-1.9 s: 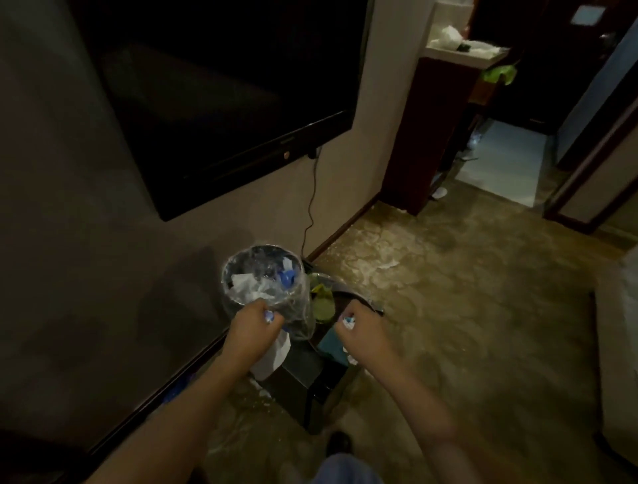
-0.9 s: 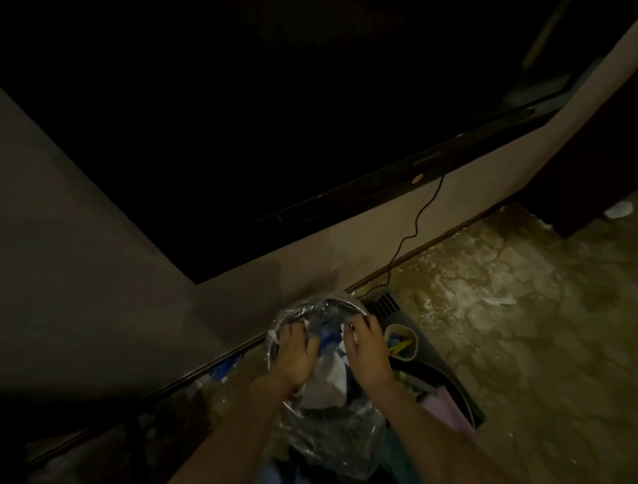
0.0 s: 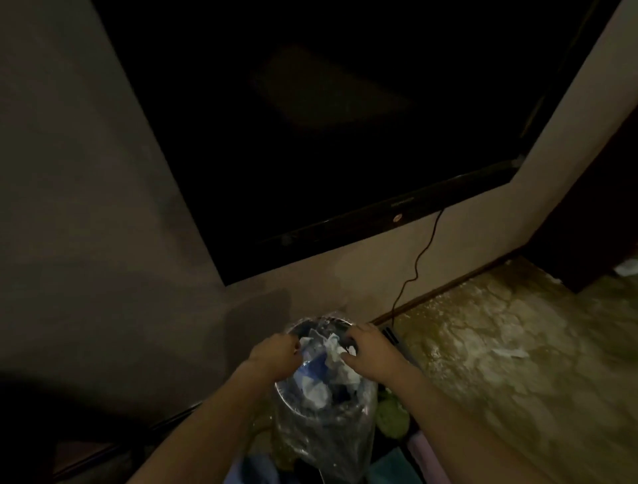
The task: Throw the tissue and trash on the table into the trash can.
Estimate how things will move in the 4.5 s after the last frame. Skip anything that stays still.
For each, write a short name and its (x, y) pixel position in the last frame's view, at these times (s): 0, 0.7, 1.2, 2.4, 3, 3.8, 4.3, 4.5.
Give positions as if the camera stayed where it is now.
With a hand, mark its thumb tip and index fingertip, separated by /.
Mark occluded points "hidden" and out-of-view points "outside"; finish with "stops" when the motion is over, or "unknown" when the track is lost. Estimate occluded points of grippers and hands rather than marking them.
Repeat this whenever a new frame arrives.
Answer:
left hand: (297, 348)/(293, 349) outside unknown
right hand: (339, 348)/(344, 336) outside unknown

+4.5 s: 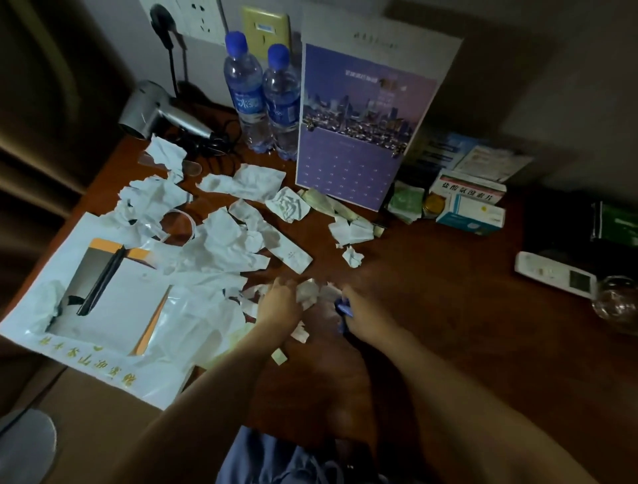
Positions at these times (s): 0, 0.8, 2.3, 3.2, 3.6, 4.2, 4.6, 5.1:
blue plastic wrapper: (344, 309) (354, 287) outside outside outside outside outside outside
crumpled white tissue bunch: (305, 293) (290, 271) outside outside outside outside outside hidden
left hand: (294, 300)/(292, 286) (298, 269)/(290, 280) outside outside outside outside outside outside
right hand: (344, 312)/(344, 303) (352, 282)/(355, 286) outside outside outside outside outside outside

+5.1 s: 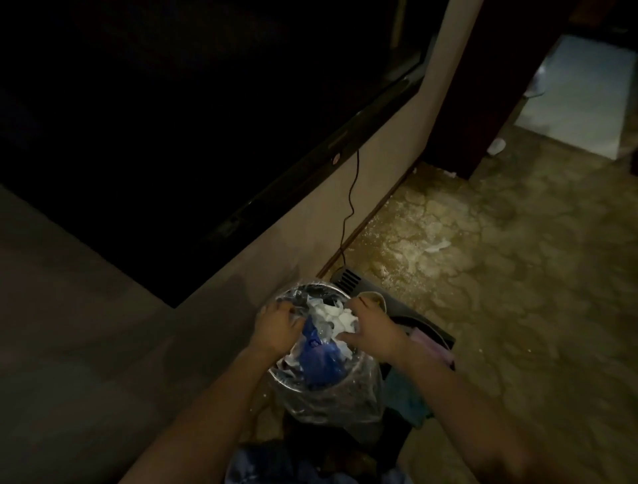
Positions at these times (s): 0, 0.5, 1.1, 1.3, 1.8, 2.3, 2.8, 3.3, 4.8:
left hand: (301, 315)/(294, 310) (260, 460)/(243, 445) outside unknown
right hand: (335, 333)/(342, 302) (311, 452)/(302, 403) outside unknown

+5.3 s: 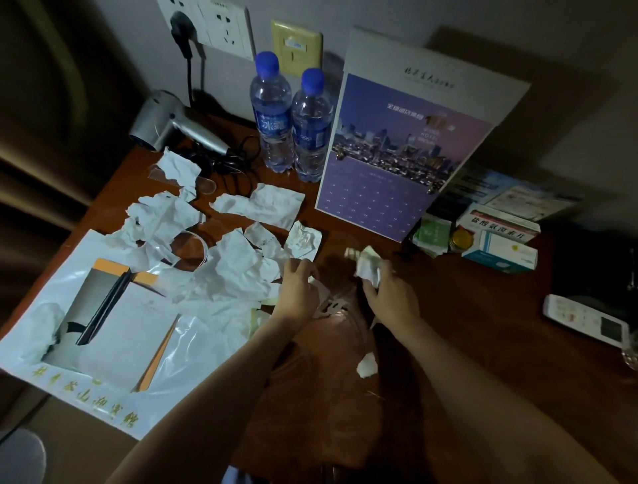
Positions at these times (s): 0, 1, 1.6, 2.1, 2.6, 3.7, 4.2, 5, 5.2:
yellowish paper wrapper strips: (324, 301) (278, 308) (455, 370) (405, 304) (421, 304) outside outside outside outside
white tissue with pale green wrapper: (368, 265) (408, 295) (449, 351) (432, 308) (452, 299) outside outside outside outside
left hand: (303, 289)/(313, 275) (351, 268)/(345, 270) (483, 298)/(488, 301) (415, 266)/(393, 268) (410, 271)/(398, 276) outside outside outside outside
right hand: (365, 276)/(377, 260) (406, 296)/(401, 282) (415, 362)/(442, 289) (420, 303)/(416, 291) (439, 294)/(440, 282) outside outside outside outside

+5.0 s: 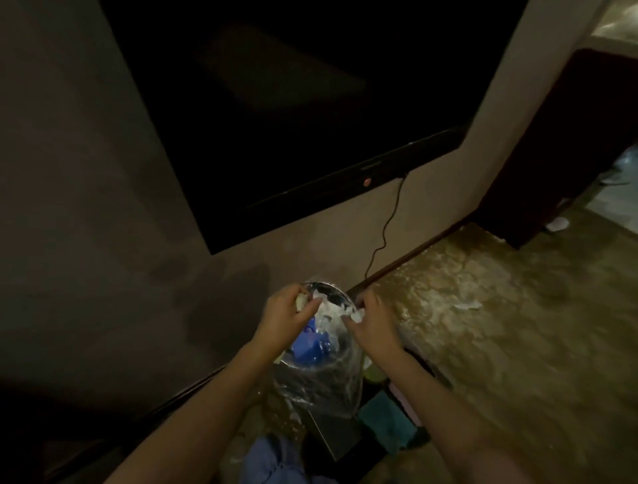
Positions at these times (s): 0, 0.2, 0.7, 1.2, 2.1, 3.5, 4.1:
yellowish paper wrapper strips: (302, 300) (299, 290) (312, 347) (312, 347) hidden hidden hidden
white tissue with pale green wrapper: (357, 315) (340, 304) (323, 309) (327, 319) (327, 319) hidden hidden
left hand: (319, 298)/(311, 303) (313, 287)/(309, 288) (298, 314)/(302, 303) (307, 303)/(311, 296) (148, 448)/(127, 421) unknown
right hand: (343, 313)/(354, 302) (329, 300)/(337, 291) (318, 308)/(332, 296) (301, 298)/(329, 285) (206, 421)/(204, 372) unknown

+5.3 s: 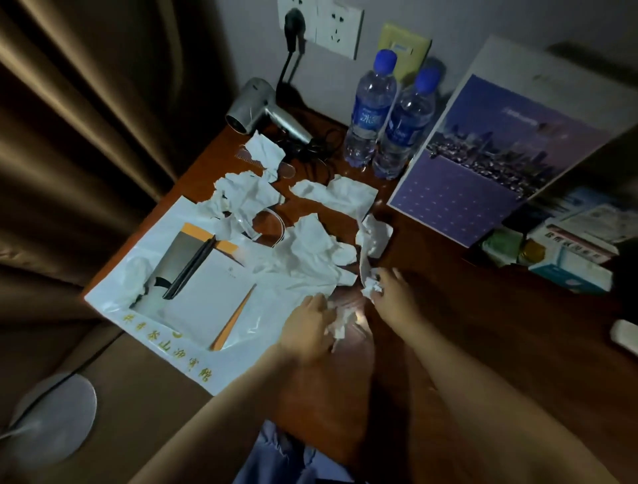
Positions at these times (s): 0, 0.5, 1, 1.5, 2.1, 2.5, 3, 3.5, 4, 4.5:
white paper strip and tissue wad: (372, 242) (396, 240) (394, 257) (395, 255) (400, 269) (371, 264) (400, 275) (595, 478) outside outside
large white tissue: (311, 254) (312, 244) (310, 255) (311, 252) (304, 293) (306, 296) (304, 307) (473, 387) outside outside
left hand: (333, 331)/(330, 317) (330, 272)/(326, 252) (323, 271)/(292, 255) (303, 275)/(304, 249) (327, 253)/(317, 244) (301, 277)/(306, 267) (326, 271)/(322, 258) (545, 422)/(522, 405) outside unknown
right hand: (370, 291)/(369, 272) (377, 274)/(381, 275) (389, 267)/(391, 268) (401, 268)/(399, 236) (403, 272)/(402, 260) (361, 259)/(373, 248) (395, 274)/(390, 268) (586, 474)/(609, 467) outside unknown

